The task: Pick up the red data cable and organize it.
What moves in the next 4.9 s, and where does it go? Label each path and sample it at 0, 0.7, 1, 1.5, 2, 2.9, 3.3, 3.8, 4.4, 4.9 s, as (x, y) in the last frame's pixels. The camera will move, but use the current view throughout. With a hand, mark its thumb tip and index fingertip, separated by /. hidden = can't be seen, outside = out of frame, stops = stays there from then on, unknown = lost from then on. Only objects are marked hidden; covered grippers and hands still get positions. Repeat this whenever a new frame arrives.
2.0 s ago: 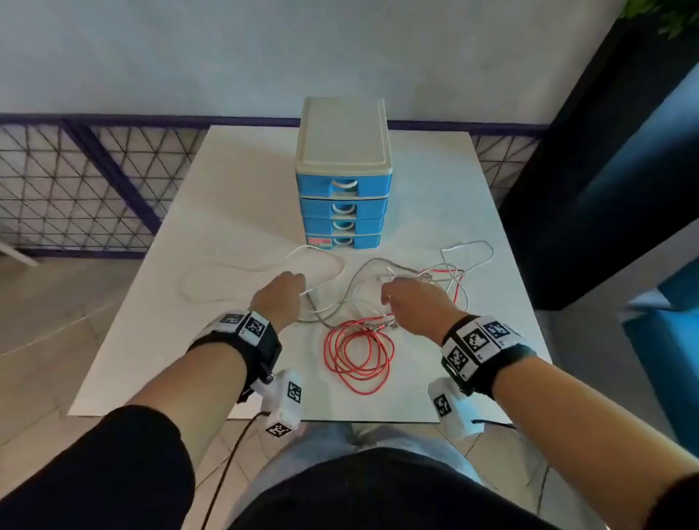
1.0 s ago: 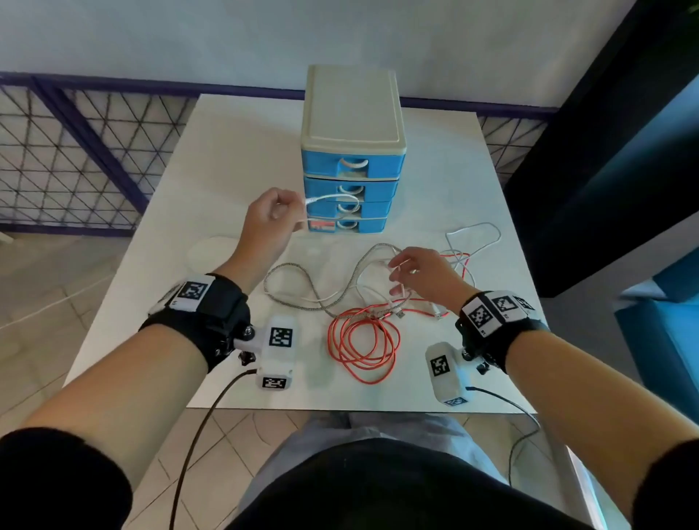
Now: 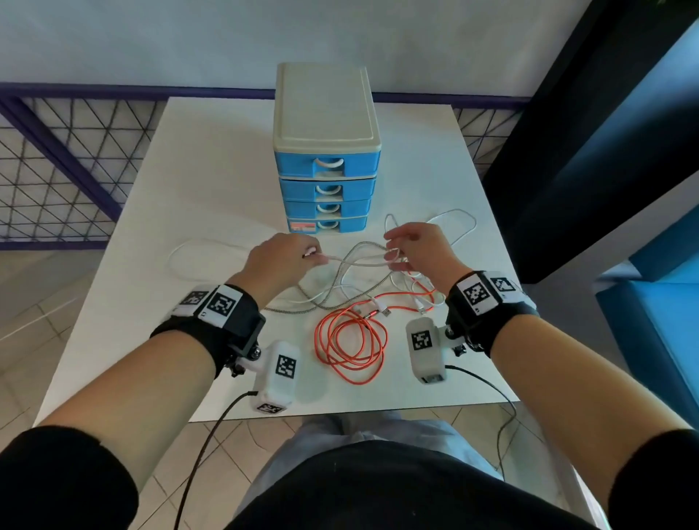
white data cable: (349, 261) (342, 265) (346, 221) (343, 242) (341, 238) (330, 248) (352, 228) (356, 228) (352, 233) (335, 240)
red data cable: (351, 341) (351, 341) (351, 341) (354, 337) (352, 323) (345, 323) stops
left hand: (330, 254)/(318, 257) (340, 177)/(352, 199) (312, 161)/(321, 177) (318, 160)/(326, 183) (345, 167)/(359, 185) (332, 163)/(346, 185) (311, 152)/(330, 174) (339, 167)/(351, 195) (332, 142)/(352, 164) (337, 145)/(353, 161)
right hand: (401, 241)/(385, 239) (346, 215)/(342, 235) (345, 274)/(347, 279) (366, 304)/(366, 301) (353, 185)/(362, 182) (378, 300)/(361, 293) (391, 303)/(395, 286) (383, 247)/(382, 247) (375, 154)/(356, 175) (331, 185)/(327, 208)

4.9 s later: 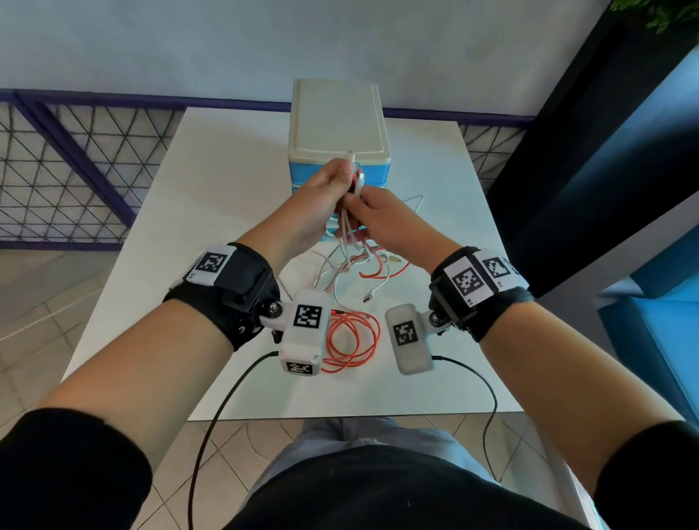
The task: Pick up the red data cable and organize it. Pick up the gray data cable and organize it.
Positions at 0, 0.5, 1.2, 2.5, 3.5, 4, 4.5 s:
white data cable: (345, 247) (373, 227) (371, 247) (385, 259) (368, 248) (367, 247) (372, 244)
gray data cable: (321, 273) (321, 273) (285, 294) (376, 226) (383, 235) (384, 242) (371, 236)
left hand: (350, 157)/(366, 173) (359, 258)/(361, 211) (291, 267)/(292, 266) (367, 201)/(360, 189) (369, 174)/(367, 136) (373, 187)/(378, 154) (376, 169)/(406, 176)
right hand: (343, 195)/(339, 216) (397, 132)/(388, 149) (450, 160)/(444, 170) (398, 228)/(392, 239) (365, 195)/(355, 200) (361, 195)/(342, 198) (378, 146)/(362, 153)

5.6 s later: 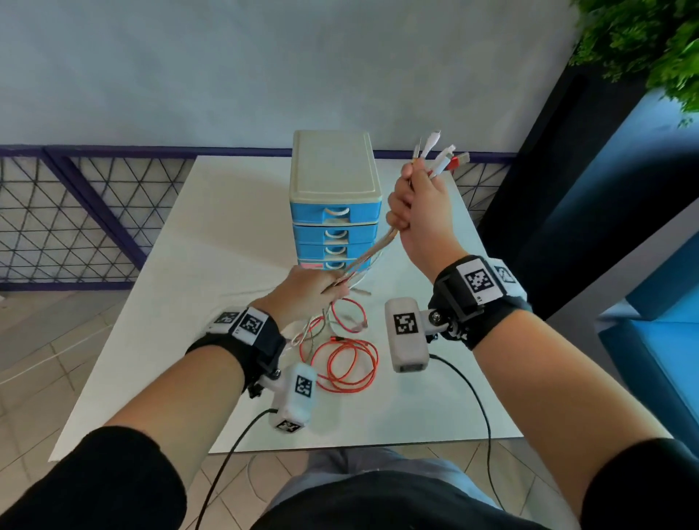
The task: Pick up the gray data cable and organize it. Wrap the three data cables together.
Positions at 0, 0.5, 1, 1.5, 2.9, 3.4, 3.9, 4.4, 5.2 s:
white data cable: (358, 263) (348, 267) (331, 276) (343, 294) (307, 296) (312, 292) (301, 302) (314, 291) (325, 244)
red data cable: (345, 355) (345, 346) (345, 343) (346, 342) (348, 342) (344, 345) (343, 345) (344, 343) (344, 335)
gray data cable: (363, 260) (354, 266) (330, 298) (338, 314) (315, 320) (313, 334) (307, 329) (318, 335) (370, 303)
left hand: (348, 283)/(345, 284) (320, 296)/(308, 297) (324, 314)/(296, 295) (384, 240)/(383, 263) (368, 281)/(367, 274) (349, 259)/(349, 272) (341, 253)/(348, 256) (348, 244)/(344, 265) (310, 293)/(306, 297)
right hand: (413, 169)/(404, 179) (417, 160)/(406, 176) (413, 167)/(403, 182) (384, 169)/(369, 178) (350, 237)/(339, 267) (355, 243)/(352, 267) (352, 252)/(358, 270) (352, 243)/(354, 263) (389, 203)/(387, 216)

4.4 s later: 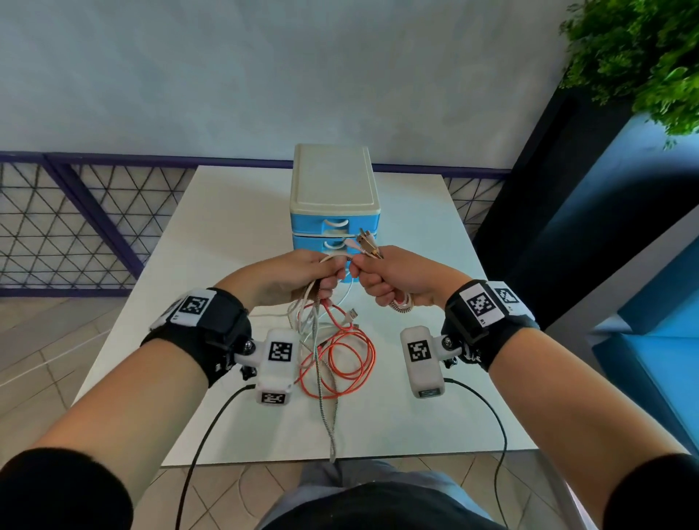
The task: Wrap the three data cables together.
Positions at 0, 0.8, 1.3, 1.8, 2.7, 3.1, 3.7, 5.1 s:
white data cable: (313, 301) (324, 255) (321, 238) (317, 245) (316, 255) (320, 261) (311, 260) (291, 261)
red data cable: (342, 353) (342, 345) (338, 344) (331, 344) (323, 340) stops
gray data cable: (317, 344) (367, 314) (367, 304) stops
left hand: (347, 255)/(343, 276) (308, 302)/(304, 307) (268, 304)/(296, 261) (256, 306)/(238, 292) (274, 276)/(265, 298) (262, 302)/(253, 315) (257, 315)/(235, 327) (216, 235)/(236, 232)
right hand: (351, 255)/(352, 273) (387, 216)/(385, 228) (396, 206)/(392, 223) (398, 203)/(392, 220) (408, 215)/(401, 224) (420, 209)/(411, 219) (423, 212)/(414, 224) (409, 236)/(404, 249)

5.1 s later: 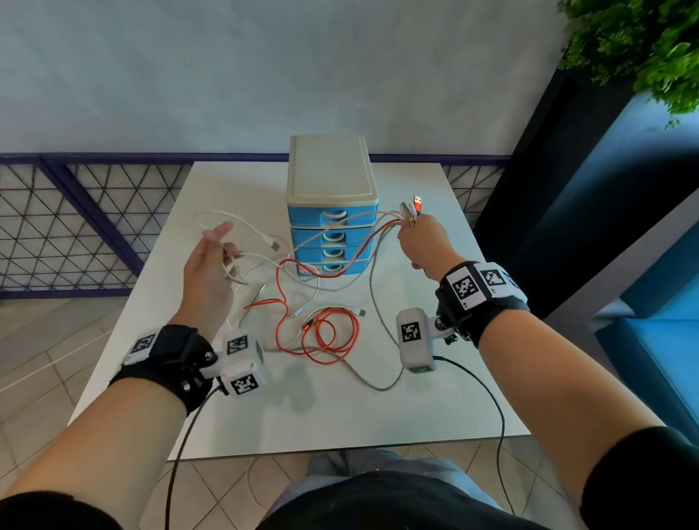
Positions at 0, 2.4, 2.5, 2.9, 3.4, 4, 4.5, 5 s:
white data cable: (289, 254) (364, 209) (363, 210) (362, 240) (369, 270) (372, 278) (376, 270) (354, 258)
red data cable: (324, 330) (336, 333) (333, 334) (326, 334) (325, 334) (322, 323) (365, 286) (332, 272)
gray data cable: (372, 295) (363, 314) (362, 314) (364, 265) (366, 276) (366, 281) (381, 276) (384, 278)
right hand: (408, 226)/(403, 238) (335, 212)/(328, 235) (340, 208)/(332, 235) (370, 182)/(361, 212) (377, 173)/(373, 202) (411, 171)/(405, 198) (356, 226)/(338, 254) (346, 248)/(350, 254)

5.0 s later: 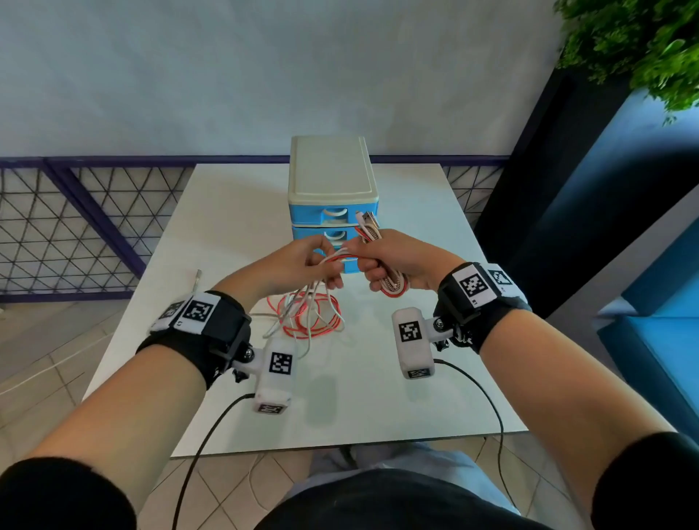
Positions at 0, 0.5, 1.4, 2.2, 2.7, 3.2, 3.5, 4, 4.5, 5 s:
white data cable: (355, 254) (348, 237) (349, 243) (368, 260) (367, 261) (374, 245) (366, 265) (370, 230) (366, 240) (364, 256)
red data cable: (333, 268) (341, 255) (341, 255) (369, 279) (372, 283) (365, 271) (355, 272) (337, 225) (342, 255) (341, 272)
gray data cable: (384, 273) (339, 260) (334, 265) (371, 265) (370, 272) (362, 285) (358, 279) (365, 257) (353, 260) (359, 279)
left hand: (345, 266)/(334, 264) (313, 310)/(305, 307) (336, 248)/(332, 278) (362, 225)/(368, 228) (375, 261)/(366, 237) (380, 280)/(377, 302) (365, 292)/(361, 303) (293, 252)/(302, 258) (301, 303)/(303, 319) (324, 210)/(336, 212)
right hand: (347, 243)/(351, 249) (381, 211)/(385, 220) (374, 230)/(381, 234) (364, 203)/(337, 241) (339, 224)/(333, 245) (370, 189)/(365, 218) (378, 174)/(386, 203) (419, 125)/(427, 153) (420, 110)/(423, 138) (388, 139)/(396, 172)

